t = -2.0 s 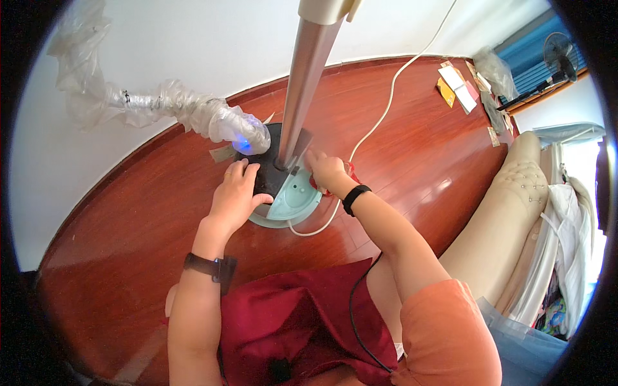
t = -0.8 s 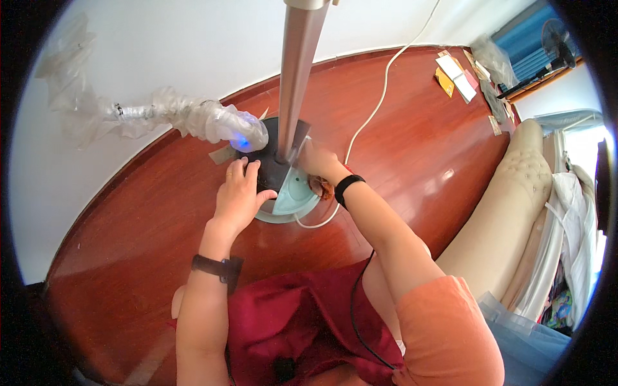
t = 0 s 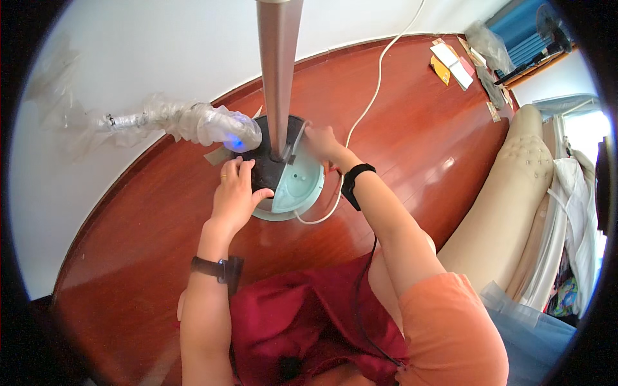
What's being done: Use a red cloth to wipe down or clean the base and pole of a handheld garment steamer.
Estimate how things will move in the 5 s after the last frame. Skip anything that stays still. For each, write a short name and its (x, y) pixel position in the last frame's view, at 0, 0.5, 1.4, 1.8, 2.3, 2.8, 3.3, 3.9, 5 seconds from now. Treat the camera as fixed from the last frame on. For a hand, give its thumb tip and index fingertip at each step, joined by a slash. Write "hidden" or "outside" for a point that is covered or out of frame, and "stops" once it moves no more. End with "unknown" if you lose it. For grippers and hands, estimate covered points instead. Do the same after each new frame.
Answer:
red patterned cloth: (326, 162) (344, 177) (322, 179) (308, 172) (303, 190) (307, 179) (309, 190) (301, 194) (325, 157)
right hand: (305, 138)/(304, 131) (319, 178)/(327, 155) (333, 131)/(321, 131) (291, 185)/(291, 177) (291, 215)/(288, 211) (308, 201)/(305, 198) (292, 219)/(292, 207) (287, 215)/(285, 207) (297, 177)/(296, 169)

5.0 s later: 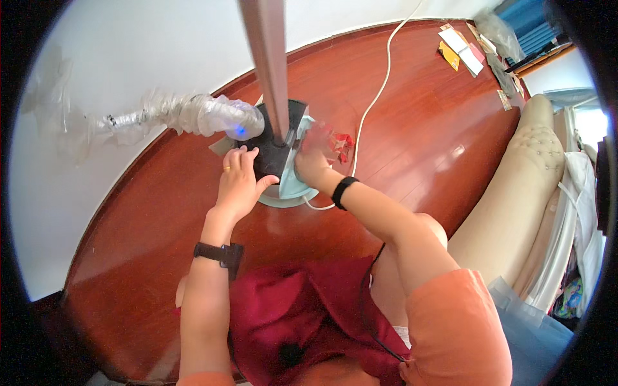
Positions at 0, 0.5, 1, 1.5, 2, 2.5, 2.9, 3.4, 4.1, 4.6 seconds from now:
red patterned cloth: (329, 146) (309, 150) (333, 116) (328, 132) (333, 159) (325, 146) (341, 157) (326, 164) (332, 153) (348, 171)
left hand: (273, 179)/(253, 149) (257, 187)/(235, 155) (261, 181)/(239, 148) (263, 172)/(252, 145) (275, 171)/(269, 145) (274, 172)/(268, 146) (275, 172)/(270, 144) (276, 169)/(269, 144) (273, 171)/(268, 145) (271, 171)/(264, 145)
right hand: (301, 167)/(301, 158) (303, 155)/(300, 160) (332, 87)/(328, 93) (323, 152)/(319, 149) (309, 178)/(311, 179) (309, 151)/(313, 133) (320, 164)/(313, 153) (317, 177)/(315, 173) (308, 165)/(311, 163) (331, 147)/(332, 155)

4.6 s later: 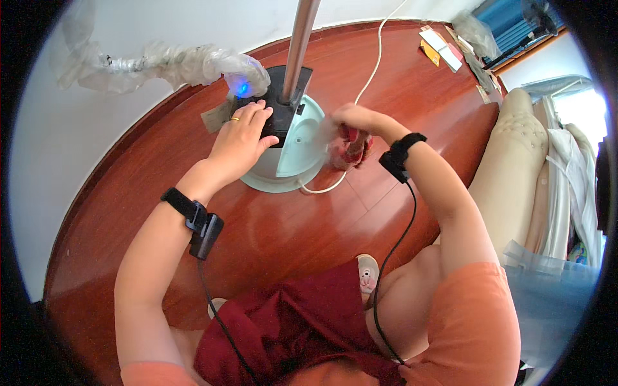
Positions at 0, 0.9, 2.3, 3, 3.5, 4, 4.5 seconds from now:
red patterned cloth: (350, 148) (313, 151) (310, 157) (301, 153) (322, 135) (309, 112) (320, 145)
right hand: (332, 123)/(331, 132) (297, 180)/(289, 177) (298, 182)/(293, 175) (297, 171)/(291, 156) (329, 146)/(319, 135) (319, 115)/(310, 101) (316, 147)/(316, 145)

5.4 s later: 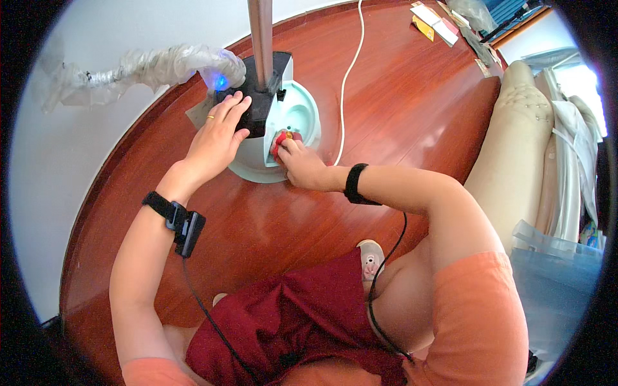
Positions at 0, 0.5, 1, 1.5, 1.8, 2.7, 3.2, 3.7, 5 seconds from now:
red patterned cloth: (285, 146) (279, 157) (307, 163) (277, 159) (306, 170) (309, 149) (310, 152) (306, 172) (299, 171)
right hand: (290, 159)/(280, 147) (293, 171)/(273, 162) (297, 153)/(293, 152) (282, 168)/(271, 158) (292, 165)/(288, 155) (290, 165)/(293, 161) (276, 166)/(281, 162) (288, 168)/(284, 172) (305, 172)/(293, 156)

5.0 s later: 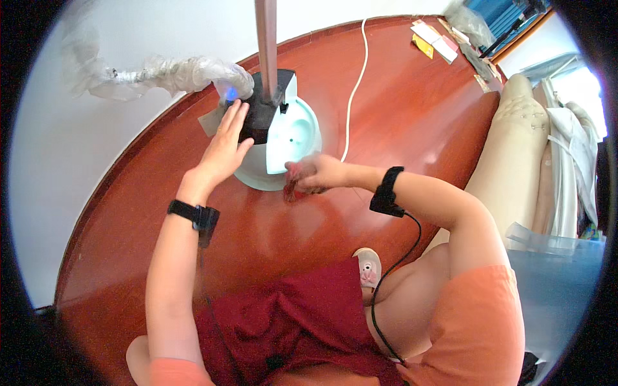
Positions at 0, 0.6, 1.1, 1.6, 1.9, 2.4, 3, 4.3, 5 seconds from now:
red patterned cloth: (299, 179) (258, 70) (258, 72) (301, 92) (264, 68) (296, 88) (274, 64) (289, 89) (237, 118)
left hand: (248, 140)/(244, 104) (270, 141)/(252, 114) (270, 138)/(253, 116) (267, 140)/(251, 117) (269, 141)/(252, 118) (269, 140)/(251, 118) (269, 141)/(252, 116) (263, 142)/(252, 115) (226, 121)/(217, 105)
right hand: (305, 180)/(294, 165) (269, 44)/(263, 57) (272, 79)/(270, 73) (295, 85)/(302, 74) (273, 65)/(272, 51) (288, 86)/(289, 74) (274, 69)/(280, 56) (293, 86)/(289, 70) (247, 120)/(234, 91)

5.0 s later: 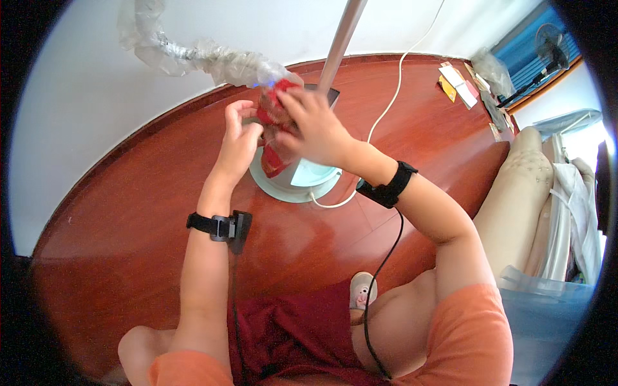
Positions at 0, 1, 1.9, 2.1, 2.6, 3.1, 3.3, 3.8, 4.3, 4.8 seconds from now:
red patterned cloth: (277, 124) (287, 123) (261, 132) (303, 133) (269, 129) (305, 137) (286, 128) (309, 152) (381, 82) (323, 110)
left hand: (264, 124)/(256, 106) (288, 111)/(277, 99) (244, 115)/(249, 115) (309, 128)/(295, 111) (265, 109)/(252, 100) (311, 136)/(303, 119) (286, 117)/(275, 103) (318, 139)/(306, 128) (294, 105)/(296, 98) (287, 127)/(294, 111)
right hand: (288, 128)/(283, 97) (313, 73)/(325, 66) (311, 77)/(322, 62) (310, 79)/(322, 63) (307, 77)/(320, 60) (308, 77)/(321, 62) (309, 77)/(321, 63) (328, 119)/(323, 92) (370, 75)/(375, 47) (310, 113)/(334, 83)

